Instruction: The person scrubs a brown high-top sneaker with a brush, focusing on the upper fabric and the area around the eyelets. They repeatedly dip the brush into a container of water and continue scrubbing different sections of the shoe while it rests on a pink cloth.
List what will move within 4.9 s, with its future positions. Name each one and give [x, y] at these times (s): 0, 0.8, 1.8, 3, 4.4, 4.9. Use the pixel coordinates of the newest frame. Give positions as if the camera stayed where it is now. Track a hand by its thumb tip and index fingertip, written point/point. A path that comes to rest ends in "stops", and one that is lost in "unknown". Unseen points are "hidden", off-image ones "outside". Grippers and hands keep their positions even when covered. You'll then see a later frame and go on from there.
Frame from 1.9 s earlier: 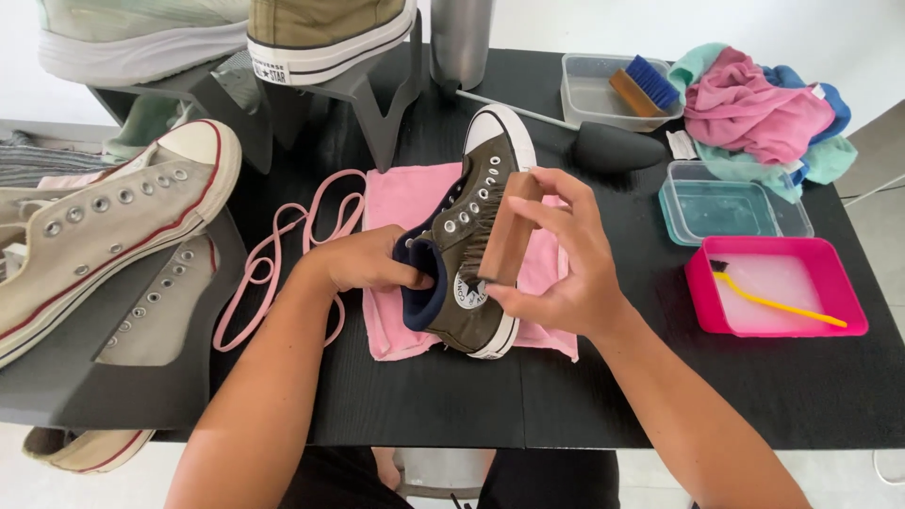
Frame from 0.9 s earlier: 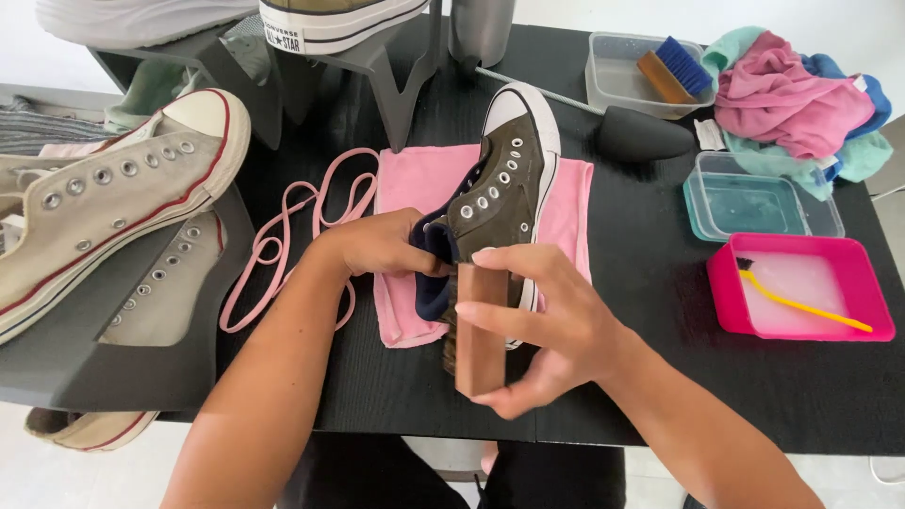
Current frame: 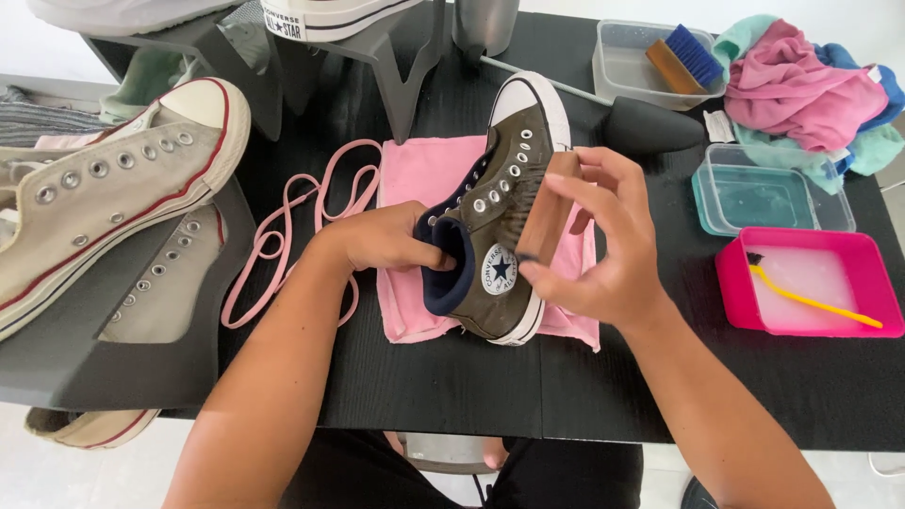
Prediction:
brown high-top sneaker: [495, 215] [500, 214] [496, 215] [492, 212] [492, 252] [489, 256]
wooden brush with dark bristles: [544, 211] [559, 200] [547, 206] [545, 204] [570, 203] [512, 240]
left hand: [450, 264]/[440, 267] [452, 262]/[453, 266] [447, 262]/[451, 265] [448, 264]/[457, 265] [432, 269]/[435, 274] [439, 253]/[443, 272]
right hand: [527, 259]/[552, 186] [540, 251]/[583, 164] [528, 253]/[559, 168] [520, 258]/[556, 172] [529, 253]/[582, 168] [477, 319]/[520, 223]

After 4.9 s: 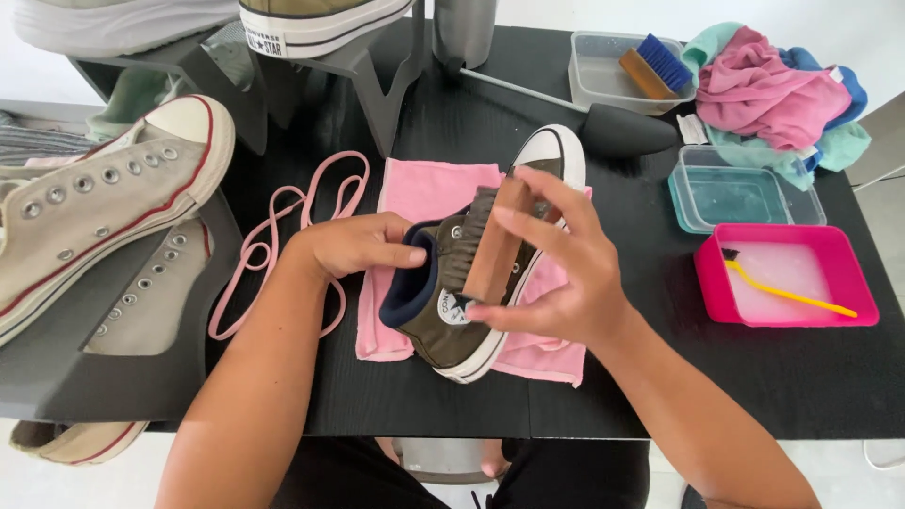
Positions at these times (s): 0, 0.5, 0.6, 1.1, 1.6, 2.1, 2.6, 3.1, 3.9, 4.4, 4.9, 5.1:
brown high-top sneaker: [474, 262] [472, 263] [476, 260] [475, 261] [471, 254] [469, 255] [484, 243] [486, 244] [496, 235] stops
wooden brush with dark bristles: [492, 243] [480, 276] [516, 231] [527, 220] [577, 175] [510, 250] [514, 247] [505, 241] [465, 294] [491, 270] [465, 289] [450, 308]
left hand: [425, 260]/[430, 279] [423, 251]/[420, 270] [423, 250]/[425, 269] [423, 248]/[398, 236] [418, 227]/[366, 228] [417, 225]/[364, 227] [425, 244]/[378, 253] [433, 245]/[387, 255] stops
right hand: [462, 322]/[498, 227] [457, 329]/[485, 252] [479, 288]/[519, 210] [496, 278]/[536, 195] [547, 216]/[581, 146] [478, 308]/[508, 223] [480, 302]/[514, 220] [473, 308]/[506, 223] [451, 370]/[465, 277] [458, 329]/[491, 243] [450, 348]/[461, 284] [435, 355]/[444, 301]

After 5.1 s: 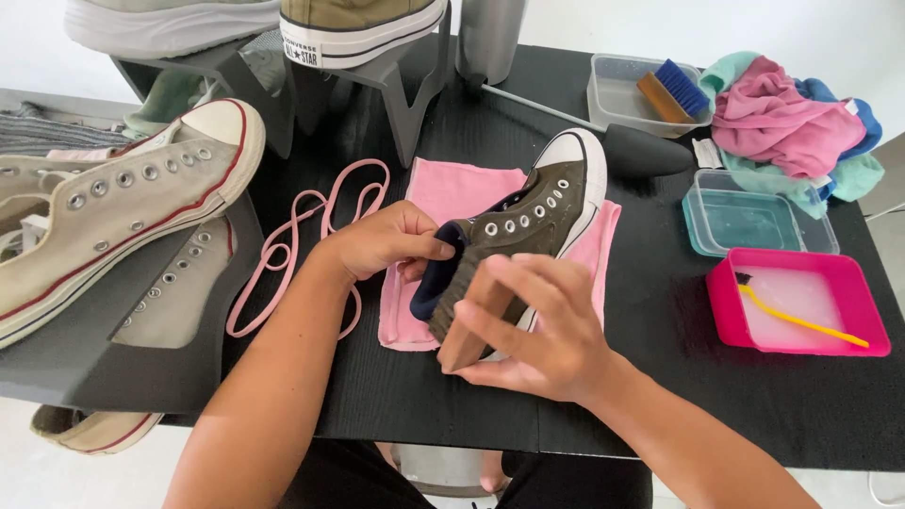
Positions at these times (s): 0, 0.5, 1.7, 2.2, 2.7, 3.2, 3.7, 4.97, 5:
brown high-top sneaker: [509, 247] [501, 251] [511, 256] [510, 256] [506, 253] [494, 250] [495, 250] [546, 270] [546, 270]
wooden brush with dark bristles: [470, 315] [526, 287] [579, 210] [581, 210] [600, 190] [582, 217] [583, 217] [616, 191] [613, 191]
left hand: [453, 254]/[410, 262] [443, 247]/[406, 260] [463, 251]/[451, 252] [465, 256]/[449, 254] [470, 253]/[446, 255] [445, 248]/[403, 252] [449, 247]/[407, 249] [514, 271]/[472, 277] [515, 271]/[471, 278]
right hand: [452, 361]/[464, 309] [495, 347]/[507, 280] [538, 241]/[595, 171] [542, 238]/[597, 173] [560, 226]/[613, 157] [562, 270]/[588, 183] [561, 269]/[591, 177] [594, 221]/[616, 156] [591, 223]/[610, 159]

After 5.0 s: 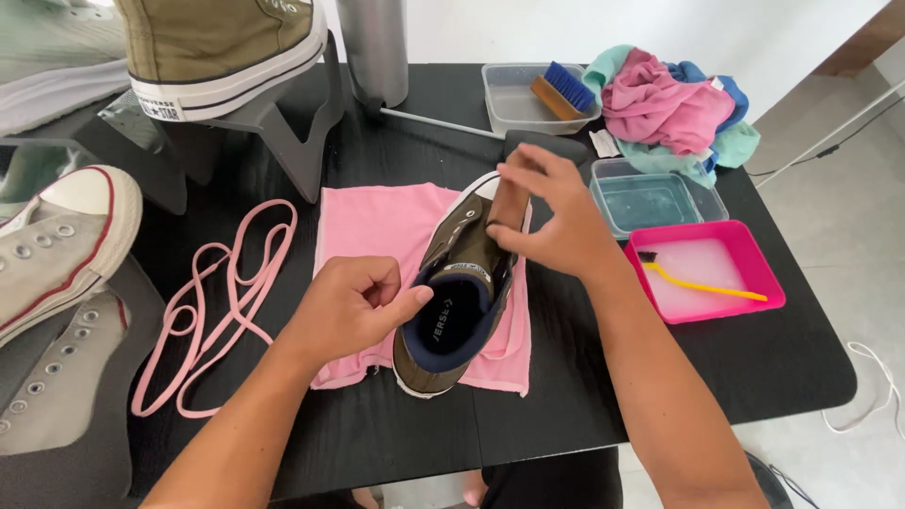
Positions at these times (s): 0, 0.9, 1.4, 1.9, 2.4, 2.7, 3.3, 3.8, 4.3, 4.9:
wooden brush with dark bristles: [508, 199] [515, 188] [498, 208] [501, 199] [506, 189] [509, 178] [541, 181] [541, 171] [506, 158] [544, 182]
left hand: [425, 294]/[383, 308] [371, 250]/[348, 289] [365, 236]/[366, 283] [377, 243]/[376, 288] [379, 243]/[376, 290] [380, 245]/[376, 290] [381, 249]/[371, 292] [382, 249]/[372, 293] [395, 259]/[353, 290] [398, 265]/[379, 295]
right hand: [495, 232]/[499, 169] [498, 219]/[515, 162] [491, 243]/[491, 182] [494, 236]/[494, 178] [497, 219]/[504, 163] [497, 209]/[510, 154] [528, 219]/[530, 161] [520, 202]/[535, 153] [492, 192]/[507, 148] [531, 211]/[536, 163]

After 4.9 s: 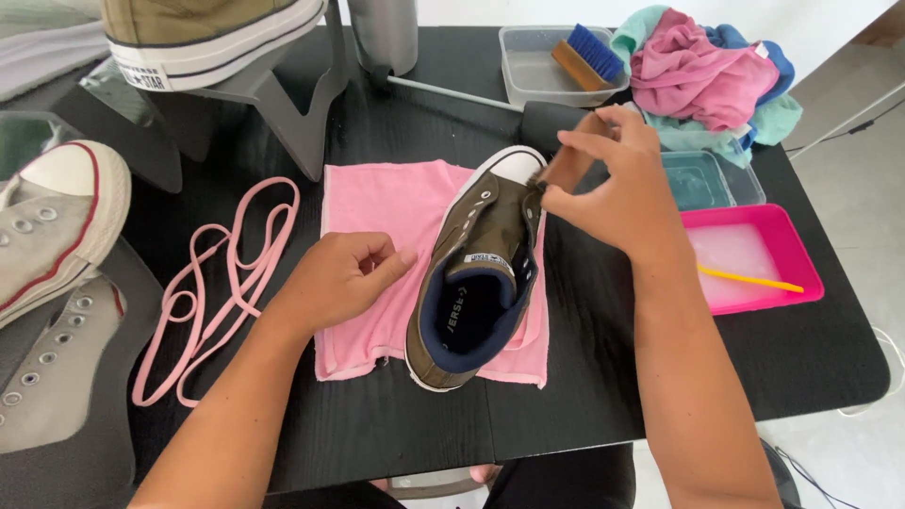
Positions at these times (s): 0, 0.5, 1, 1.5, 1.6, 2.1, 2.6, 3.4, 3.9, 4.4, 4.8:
brown high-top sneaker: [477, 270] [477, 270] [481, 275] [458, 279] [465, 265] [472, 273] [481, 266] [429, 260] [423, 262] [440, 308] [418, 310]
wooden brush with dark bristles: [568, 160] [583, 160] [584, 162] [620, 134] [625, 130] [623, 133] [621, 136] [518, 187] [487, 214] [501, 226] [460, 236]
left hand: [408, 249]/[388, 281] [412, 275]/[406, 253] [462, 274]/[413, 272] [423, 211]/[402, 254] [429, 206]/[396, 235] [495, 265]/[433, 258] [467, 240]/[465, 238] [417, 184]/[402, 193] [437, 168]/[424, 175] [436, 208]/[421, 241] [384, 219]/[390, 232]
right hand: [553, 191]/[560, 138] [565, 188]/[585, 133] [558, 190]/[581, 140] [594, 161]/[635, 101] [592, 159]/[635, 100] [594, 161]/[628, 103] [597, 161]/[629, 103] [513, 242]/[531, 162] [486, 266]/[480, 194] [486, 293]/[497, 194] [463, 296]/[465, 209]

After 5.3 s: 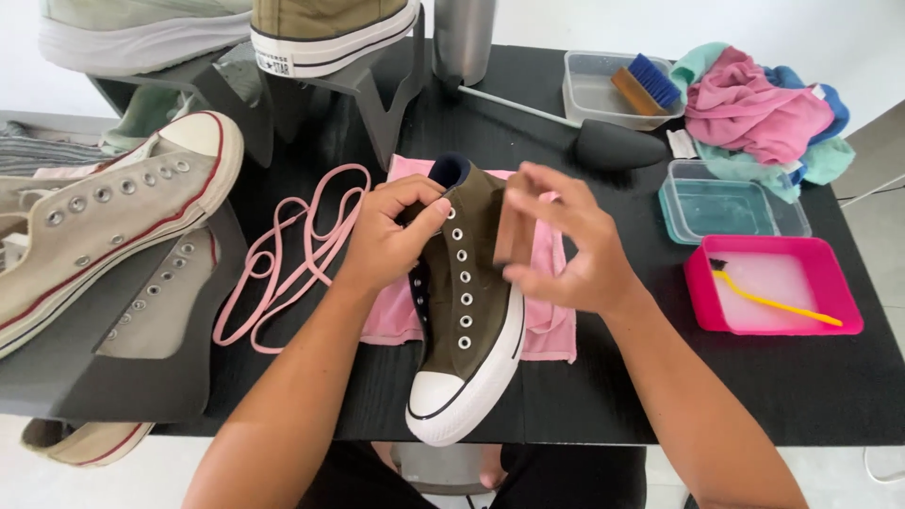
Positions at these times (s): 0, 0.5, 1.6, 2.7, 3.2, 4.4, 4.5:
wooden brush with dark bristles: [515, 223] [522, 212] [496, 309] [502, 329] [502, 314] [501, 309] [500, 340]
left hand: [448, 202]/[448, 224] [451, 203]/[444, 223] [447, 217]/[430, 236] [451, 220]/[435, 241] [443, 216]/[428, 240] [431, 238]/[450, 243] [432, 239]/[457, 243]
right hand: [504, 275]/[513, 199] [506, 266]/[523, 187] [487, 384]/[476, 291] [492, 396]/[478, 309] [499, 377]/[487, 292] [502, 362]/[480, 304] [507, 394]/[476, 331]

